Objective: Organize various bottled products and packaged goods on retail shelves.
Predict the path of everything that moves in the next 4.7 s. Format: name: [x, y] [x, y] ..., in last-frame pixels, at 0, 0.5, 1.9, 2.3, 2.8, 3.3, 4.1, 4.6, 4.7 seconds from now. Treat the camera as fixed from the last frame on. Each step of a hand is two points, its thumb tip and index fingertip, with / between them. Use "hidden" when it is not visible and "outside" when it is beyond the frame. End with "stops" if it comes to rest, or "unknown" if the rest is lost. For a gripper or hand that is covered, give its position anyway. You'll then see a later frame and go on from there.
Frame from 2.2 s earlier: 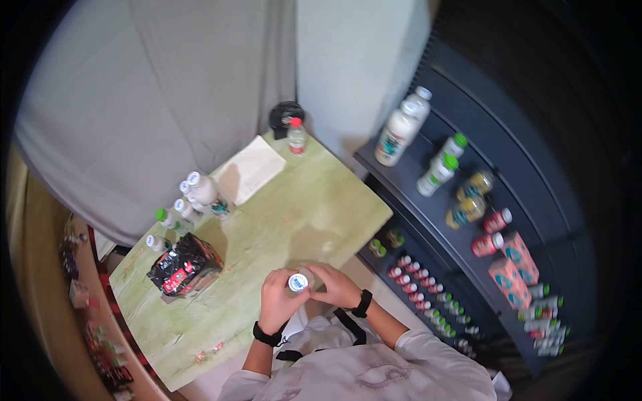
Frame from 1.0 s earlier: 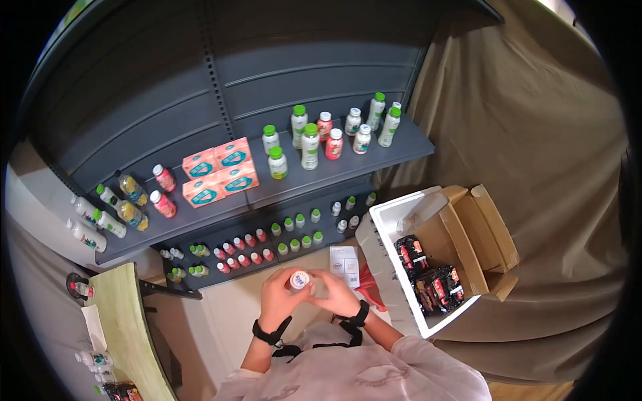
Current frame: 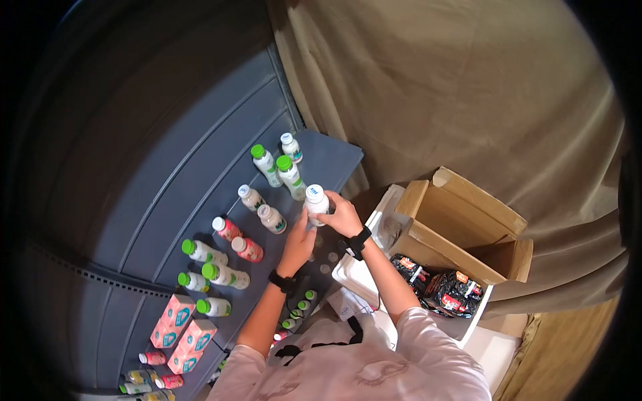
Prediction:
small white bottle: [317, 204] [322, 164] stops
left hand: [313, 229]/[305, 207] [325, 180]/[316, 172] [273, 389]/[276, 389] outside outside outside outside unknown
right hand: [314, 216]/[322, 192] [319, 173]/[328, 155] [368, 313]/[371, 314] [373, 351]/[357, 343] outside outside outside outside outside

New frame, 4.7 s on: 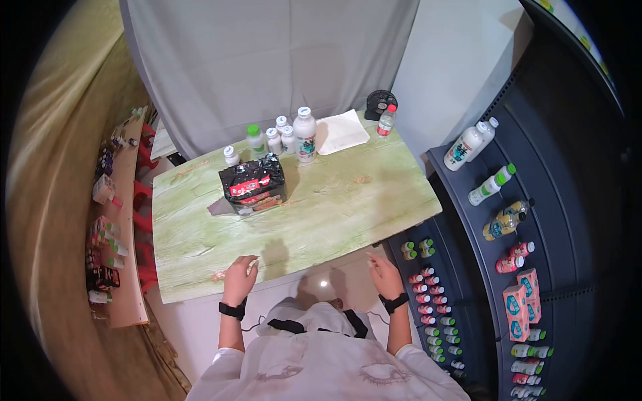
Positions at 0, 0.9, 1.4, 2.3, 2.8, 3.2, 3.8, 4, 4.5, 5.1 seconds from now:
black and red noodle pack: [253, 185] [253, 185] [254, 185] [245, 196] [224, 202] stops
gray cloth: [219, 208] [217, 204] [219, 215] [224, 239] [219, 241] [223, 243] [246, 229] [257, 226] [263, 234] [263, 234]
left hand: [256, 264]/[256, 259] [230, 211]/[227, 201] [237, 215]/[230, 203] [236, 241]/[233, 232] [234, 254]/[225, 239] [235, 259]/[227, 239] [245, 250]/[251, 239] [250, 248]/[255, 235] [305, 247]/[315, 242] [380, 310]/[389, 312]
right hand: [371, 266]/[370, 255] [311, 249]/[313, 239] [302, 240]/[302, 231] [262, 228]/[264, 218] [246, 237]/[240, 216] [239, 239]/[236, 219] [253, 238]/[252, 227] [265, 251]/[265, 241] [335, 274]/[337, 270] [396, 355]/[399, 351]

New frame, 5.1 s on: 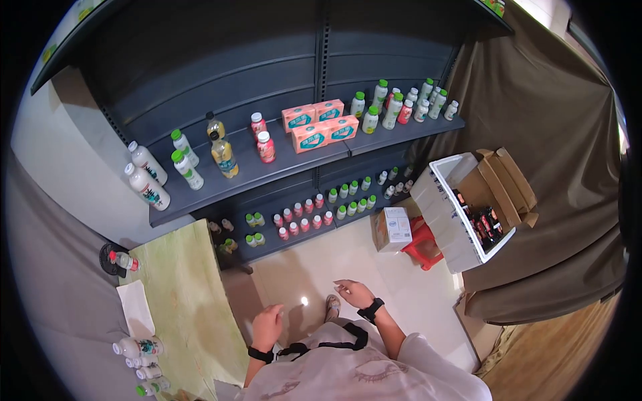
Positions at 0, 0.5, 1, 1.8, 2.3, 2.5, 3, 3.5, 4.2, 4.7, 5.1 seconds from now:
large white bottle: [147, 187] [147, 187] [147, 187] [147, 187] [143, 181] [144, 182] [147, 189] [147, 254] [159, 382] outside outside
left hand: [280, 316]/[283, 307] [269, 286]/[271, 275] [216, 284]/[216, 272] [139, 227]/[136, 218] [144, 180]/[123, 180] [145, 179]/[128, 182] [146, 191]/[127, 190] [147, 254]/[127, 261] [160, 381]/[150, 397] [161, 400]/outside outside
right hand: [338, 289]/[335, 283] [334, 243]/[329, 237] [259, 240]/[255, 235] [154, 191]/[147, 184] [130, 172]/[126, 162] [130, 177]/[125, 167] [135, 188]/[129, 176] [131, 258]/[123, 248] [151, 392]/[139, 386] outside outside

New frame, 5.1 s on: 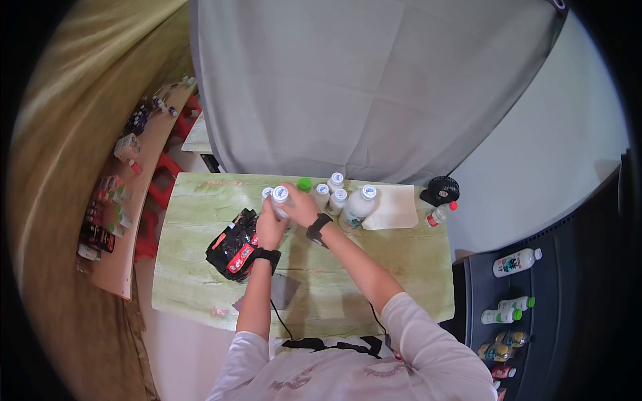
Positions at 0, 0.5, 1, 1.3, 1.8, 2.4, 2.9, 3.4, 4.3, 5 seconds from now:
large white bottle: [516, 263] [516, 263] [516, 263] [516, 263] [517, 255] [516, 259] [501, 261] [416, 238] [280, 234] [276, 230]
left hand: [288, 219]/[269, 195] [314, 236]/[303, 219] [464, 294]/[465, 288] [522, 294]/[525, 286] [530, 263]/[536, 249] [525, 264]/[526, 251] [511, 267]/[512, 253] [432, 257]/[424, 232] [296, 248]/[278, 228] [292, 243]/[275, 225]
right hand: [278, 205]/[282, 184] [406, 249]/[414, 226] [496, 286]/[500, 275] [532, 276]/[535, 268] [535, 250]/[543, 248] [529, 258]/[535, 253] [515, 261]/[522, 255] [427, 245]/[436, 228] [281, 240]/[285, 223] [303, 244]/[301, 222]

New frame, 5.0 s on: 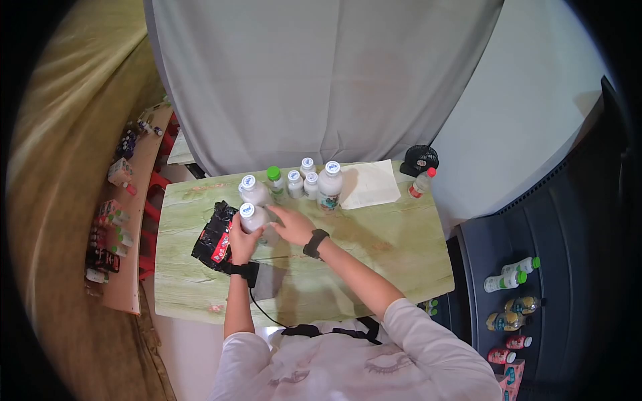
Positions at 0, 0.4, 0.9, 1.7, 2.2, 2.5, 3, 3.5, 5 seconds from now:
white bottle with green cap: [505, 282] [505, 282] [505, 282] [515, 278] [509, 281] [489, 271] [369, 233] [288, 204] [280, 199]
left hand: [264, 227]/[247, 213] [265, 227]/[238, 208] [398, 269]/[404, 256] [520, 284]/[525, 269] [509, 290]/[517, 272] [490, 281]/[495, 262] [374, 244]/[365, 226] [295, 218]/[280, 207] [424, 263]/[428, 257]
right hand: [272, 225]/[269, 206] [314, 235]/[314, 217] [432, 260]/[437, 247] [519, 283]/[528, 271] [515, 282]/[524, 272] [495, 275]/[505, 262] [369, 239]/[375, 219] [282, 204]/[282, 187] [434, 246]/[435, 238]

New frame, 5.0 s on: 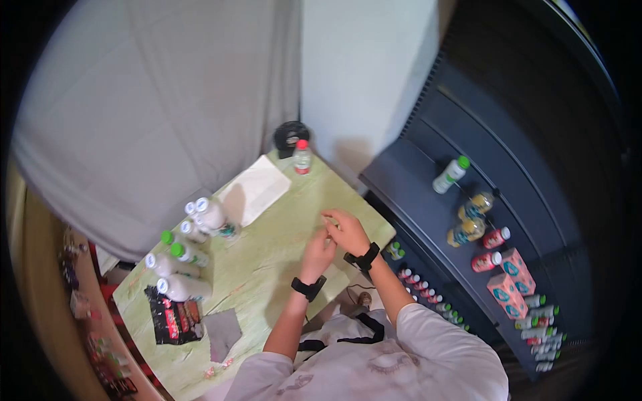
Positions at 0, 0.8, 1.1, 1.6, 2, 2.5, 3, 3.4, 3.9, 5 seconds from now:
white bottle with green cap: [450, 174] [457, 167] [451, 165] [450, 167] [421, 178] [304, 215] [208, 251] [189, 251] [182, 246] [248, 250]
left hand: [332, 239]/[334, 230] [461, 176]/[462, 164] [456, 170]/[457, 157] [458, 169]/[452, 161] [424, 177]/[417, 165] [311, 218]/[292, 205] [221, 252]/[203, 248] [207, 252]/[202, 251] [210, 250]/[197, 247] [405, 223]/[402, 207]
right hand: [326, 221]/[324, 213] [461, 172]/[468, 161] [459, 168]/[463, 159] [456, 167]/[462, 156] [422, 175]/[426, 160] [302, 218]/[302, 200] [210, 252]/[206, 235] [195, 249]/[188, 234] [193, 242]/[183, 224] [421, 206]/[420, 194]

